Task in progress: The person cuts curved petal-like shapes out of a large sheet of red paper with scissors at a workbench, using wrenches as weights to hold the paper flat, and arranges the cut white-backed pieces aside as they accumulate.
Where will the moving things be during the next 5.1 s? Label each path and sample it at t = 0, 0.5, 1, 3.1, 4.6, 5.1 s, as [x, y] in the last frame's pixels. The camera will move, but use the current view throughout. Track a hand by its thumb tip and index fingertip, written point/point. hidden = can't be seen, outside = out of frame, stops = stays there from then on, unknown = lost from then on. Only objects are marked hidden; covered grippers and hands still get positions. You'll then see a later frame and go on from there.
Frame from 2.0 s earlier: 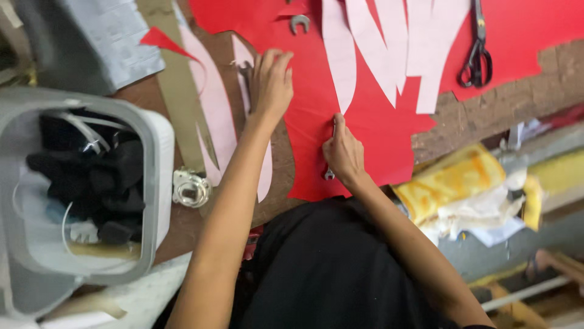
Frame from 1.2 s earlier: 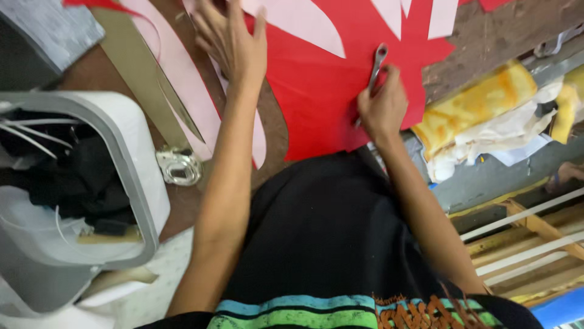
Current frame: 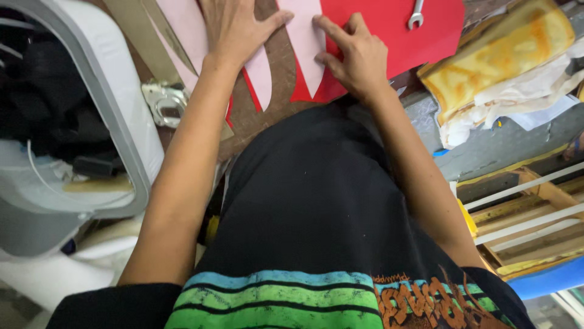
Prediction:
silver combination wrench: [418, 8] [418, 8] outside [290, 8] stops
dark open-ended wrench: hidden hidden hidden outside [312, 42] [309, 40]
pale pink petal-shaped template: [306, 37] outside [307, 44] stops
right hand: [320, 59]/[319, 20] [318, 55]/[318, 14] outside outside [337, 67]/[341, 49] [318, 72]/[322, 53]

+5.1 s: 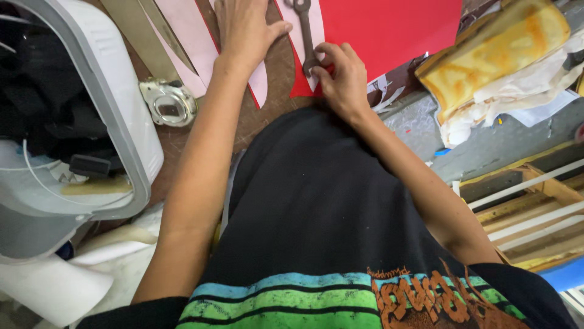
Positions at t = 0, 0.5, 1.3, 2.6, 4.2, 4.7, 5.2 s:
right hand: [317, 69]/[320, 50] [315, 64]/[318, 49] [339, 51]/[341, 38] [329, 53]/[335, 34] unknown

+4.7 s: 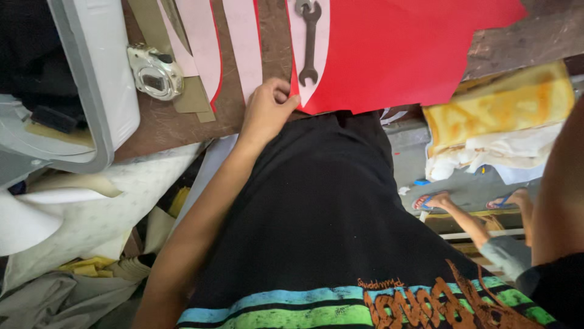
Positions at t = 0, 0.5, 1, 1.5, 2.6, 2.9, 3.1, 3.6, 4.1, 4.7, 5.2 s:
large black scissors: hidden hidden [321, 167] [316, 149] [312, 146] [311, 135] [312, 134] [311, 111] [305, 94] [305, 85] [302, 67]
left hand: [297, 99]/[286, 90] [288, 104]/[287, 110] [289, 103]/[287, 109] [288, 103]/[287, 108] [289, 105]/[288, 111] stops

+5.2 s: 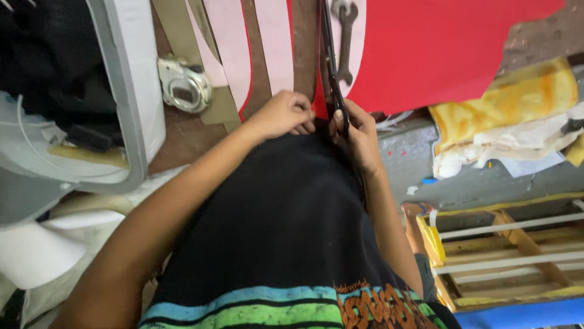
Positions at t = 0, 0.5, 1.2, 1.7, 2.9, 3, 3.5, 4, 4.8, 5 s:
large black scissors: [331, 69] [332, 53] [327, 20] [326, 7] outside outside outside [373, 118] [332, 152] [316, 161]
thin red offcut strip: hidden [316, 96] [290, 57] [279, 47] [253, 34] [252, 27] [236, 6] hidden hidden hidden
left hand: [313, 113]/[312, 117] [310, 118]/[308, 121] [273, 125]/[269, 129] [257, 127]/[252, 133] [229, 126]/[225, 135] [228, 125]/[224, 135] [212, 110]/[206, 114] [329, 79]/[331, 57] [332, 94]/[333, 38] [334, 91]/[334, 36]
right hand: [337, 112]/[328, 102] [336, 94]/[328, 83] [334, 74]/[326, 65] [330, 54]/[322, 47] [327, 8]/[319, 5] [326, 7]/[318, 1] [326, 19]/[319, 12] [358, 153]/[348, 139] [314, 190]/[308, 171] [297, 198]/[293, 179]

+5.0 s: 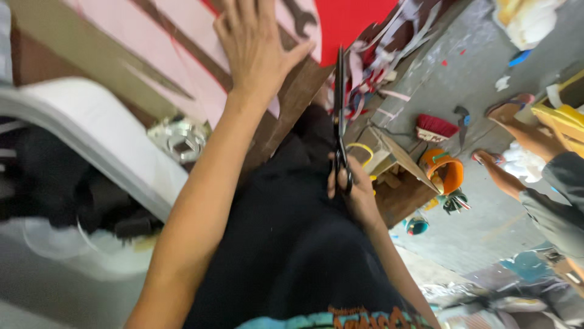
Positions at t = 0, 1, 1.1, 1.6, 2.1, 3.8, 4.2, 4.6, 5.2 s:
large black scissors: [339, 123] [317, 129] [317, 127] [319, 124] [325, 112] [348, 56] [345, 32] [333, 7] outside
left hand: [308, 43]/outside [310, 46]/outside [309, 46]/outside [310, 46]/[268, 10] [310, 46]/[270, 12] [311, 41]/outside [313, 44]/outside stops
right hand: [341, 172]/[330, 156] [313, 173]/[306, 157] [313, 173]/[306, 157] [315, 169]/[310, 155] [320, 160]/[318, 145] [368, 103]/[359, 93] [373, 83]/[362, 75] [367, 59]/[353, 56] [359, 26]/[346, 27]

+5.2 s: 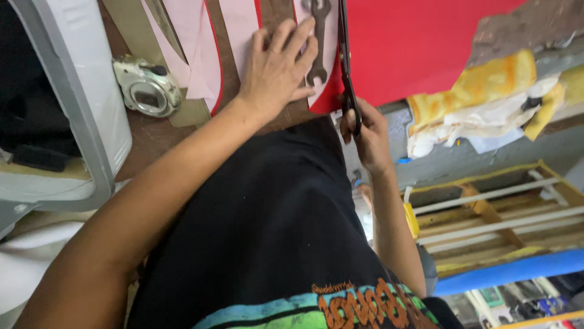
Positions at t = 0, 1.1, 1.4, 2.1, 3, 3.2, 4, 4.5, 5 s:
large black scissors: [345, 59] [351, 3] outside outside outside outside outside outside outside
left hand: [310, 92]/[310, 40] [310, 88]/[309, 39] [318, 57]/outside outside outside outside outside stops
right hand: [351, 111]/[339, 99] [364, 62]/[354, 53] [368, 57]/[357, 50] [375, 39]/[361, 32] [385, 1]/outside outside outside outside outside

